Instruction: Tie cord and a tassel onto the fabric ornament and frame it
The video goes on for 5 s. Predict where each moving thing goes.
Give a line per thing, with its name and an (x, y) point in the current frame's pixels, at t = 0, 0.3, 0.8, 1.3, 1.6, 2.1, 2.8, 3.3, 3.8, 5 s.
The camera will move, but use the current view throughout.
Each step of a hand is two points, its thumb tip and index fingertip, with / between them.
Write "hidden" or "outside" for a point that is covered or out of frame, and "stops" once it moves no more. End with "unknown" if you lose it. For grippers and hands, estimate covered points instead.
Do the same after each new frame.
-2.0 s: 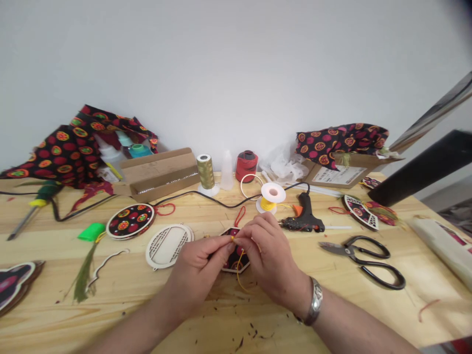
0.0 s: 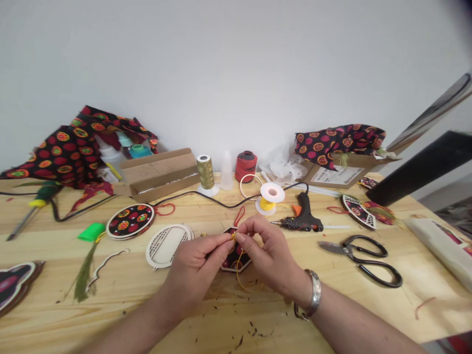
left hand: (233, 244)/(242, 235) (232, 245)/(241, 236) (235, 247)/(245, 239) (238, 247)/(246, 239) (234, 245)/(245, 238) (234, 241)/(241, 238) (236, 242)/(245, 236) (234, 245)/(243, 247) (236, 243)/(242, 250) (236, 240)/(240, 253)
right hand: (239, 235)/(239, 240) (240, 226)/(236, 233) (236, 234)/(241, 239) (241, 226)/(243, 236) (248, 220)/(251, 231) (245, 225)/(236, 221) (242, 230)/(247, 240) (240, 229)/(246, 239) (240, 234)/(247, 245) (241, 228)/(247, 238)

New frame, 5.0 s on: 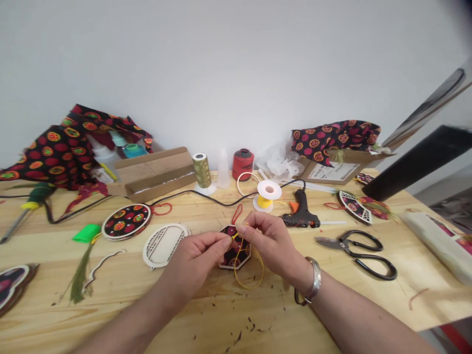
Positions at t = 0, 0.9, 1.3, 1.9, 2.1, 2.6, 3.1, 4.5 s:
olive tassel with yellow cord loop: (234, 237) (235, 236) (233, 232) (234, 236) (237, 231) (247, 216) (261, 204) (253, 214)
left hand: (232, 238)/(237, 251) (232, 242)/(240, 249) (231, 238)/(225, 268) (236, 242)/(239, 256) (234, 241)/(239, 254) (231, 238)/(236, 250) (222, 229)/(225, 238) (219, 225)/(221, 220)
right hand: (237, 226)/(244, 236) (238, 225)/(244, 234) (242, 215)/(237, 239) (235, 232)/(240, 240) (242, 219)/(249, 228) (262, 198)/(266, 210) (272, 191)/(272, 202) (256, 208)/(259, 217)

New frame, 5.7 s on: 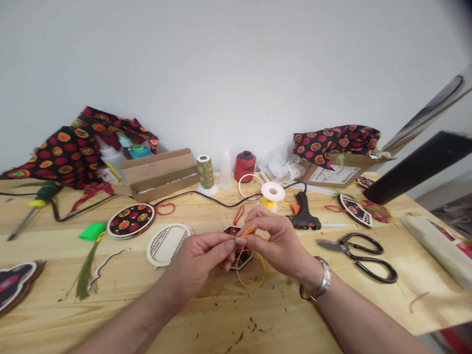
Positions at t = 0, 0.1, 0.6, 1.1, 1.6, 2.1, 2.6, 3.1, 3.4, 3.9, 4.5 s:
olive tassel with yellow cord loop: (240, 236) (240, 236) (239, 236) (238, 236) (205, 198) (190, 207) (196, 206) (221, 219) (220, 220) (237, 243) (227, 226)
left hand: (235, 242)/(244, 246) (236, 242)/(244, 244) (238, 244)/(244, 243) (236, 245)/(242, 248) (207, 203)/(216, 205) (189, 199)/(193, 193) (201, 207)/(207, 209) (222, 223)/(221, 241) (221, 223)/(221, 240) (237, 246)/(231, 270) (225, 228)/(227, 244)
right hand: (236, 239)/(238, 242) (236, 239)/(237, 243) (238, 236)/(239, 245) (241, 233)/(240, 241) (201, 288)/(188, 214) (220, 231)/(216, 223) (233, 217)/(232, 222) (217, 247)/(219, 204) (230, 233)/(228, 237) (236, 228)/(234, 237) (229, 228)/(226, 222)

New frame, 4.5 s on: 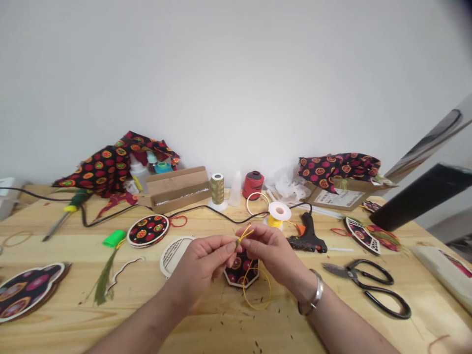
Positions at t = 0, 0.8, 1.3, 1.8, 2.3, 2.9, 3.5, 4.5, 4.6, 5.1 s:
left hand: (238, 243)/(239, 258) (237, 243)/(240, 255) (240, 245)/(236, 264) (241, 245)/(235, 267) (235, 238)/(238, 257) (238, 247)/(237, 262) (240, 248)/(235, 264) (239, 245)/(234, 263) (240, 246)/(237, 265) (243, 250)/(242, 266)
right hand: (241, 243)/(238, 237) (241, 242)/(236, 233) (240, 242)/(244, 246) (239, 240)/(244, 249) (238, 242)/(243, 250) (238, 244)/(243, 252) (242, 242)/(247, 248) (243, 240)/(244, 249) (242, 240)/(242, 250) (242, 247)/(241, 253)

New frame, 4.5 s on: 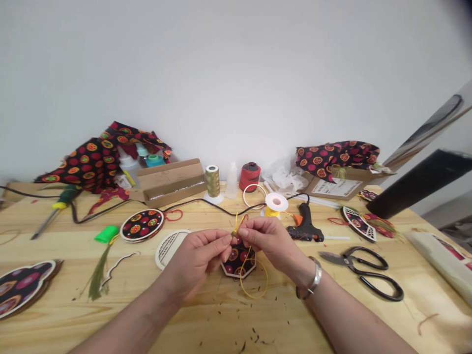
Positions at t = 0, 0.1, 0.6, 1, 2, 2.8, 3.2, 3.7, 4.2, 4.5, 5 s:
olive tassel with yellow cord loop: (235, 235) (236, 236) (239, 240) (233, 235) (225, 229) (227, 228) (233, 238) (242, 244) (233, 235) stops
left hand: (234, 237)/(229, 255) (235, 238)/(232, 257) (238, 242)/(237, 258) (231, 235)/(225, 255) (223, 231)/(219, 249) (225, 230)/(222, 250) (233, 244)/(238, 256) (237, 245)/(238, 263) (230, 234)/(226, 255) stops
right hand: (237, 232)/(239, 241) (236, 232)/(237, 242) (237, 239)/(236, 245) (236, 238)/(235, 245) (235, 251)/(230, 261) (233, 246)/(227, 251) (235, 254)/(237, 257) (240, 237)/(241, 243) (233, 242)/(235, 251) (233, 246)/(234, 254) (233, 252)/(233, 259)

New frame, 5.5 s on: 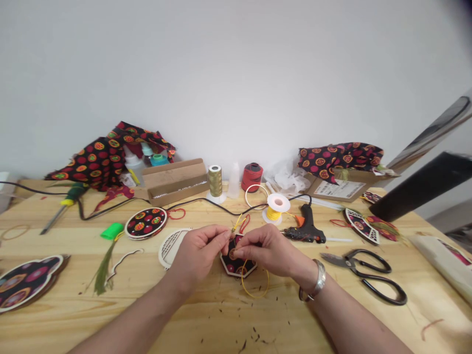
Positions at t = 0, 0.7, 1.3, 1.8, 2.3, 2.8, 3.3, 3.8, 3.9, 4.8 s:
olive tassel with yellow cord loop: (233, 231) (232, 229) (229, 227) (245, 250) (237, 234) (233, 231) (233, 232) (231, 228) (231, 228) (236, 233)
left hand: (231, 232)/(227, 252) (231, 230)/(227, 251) (230, 227)/(231, 240) (244, 252)/(245, 267) (233, 234)/(233, 253) (231, 232)/(231, 250) (231, 231)/(233, 248) (229, 226)/(231, 241) (229, 226)/(232, 241) (233, 234)/(237, 245)
right hand: (234, 254)/(234, 262) (234, 254)/(233, 263) (234, 252)/(235, 261) (245, 235)/(241, 242) (238, 243)/(238, 250) (236, 259)/(236, 266) (235, 263)/(234, 271) (234, 259)/(233, 265) (234, 259)/(233, 265) (240, 237)/(234, 216)

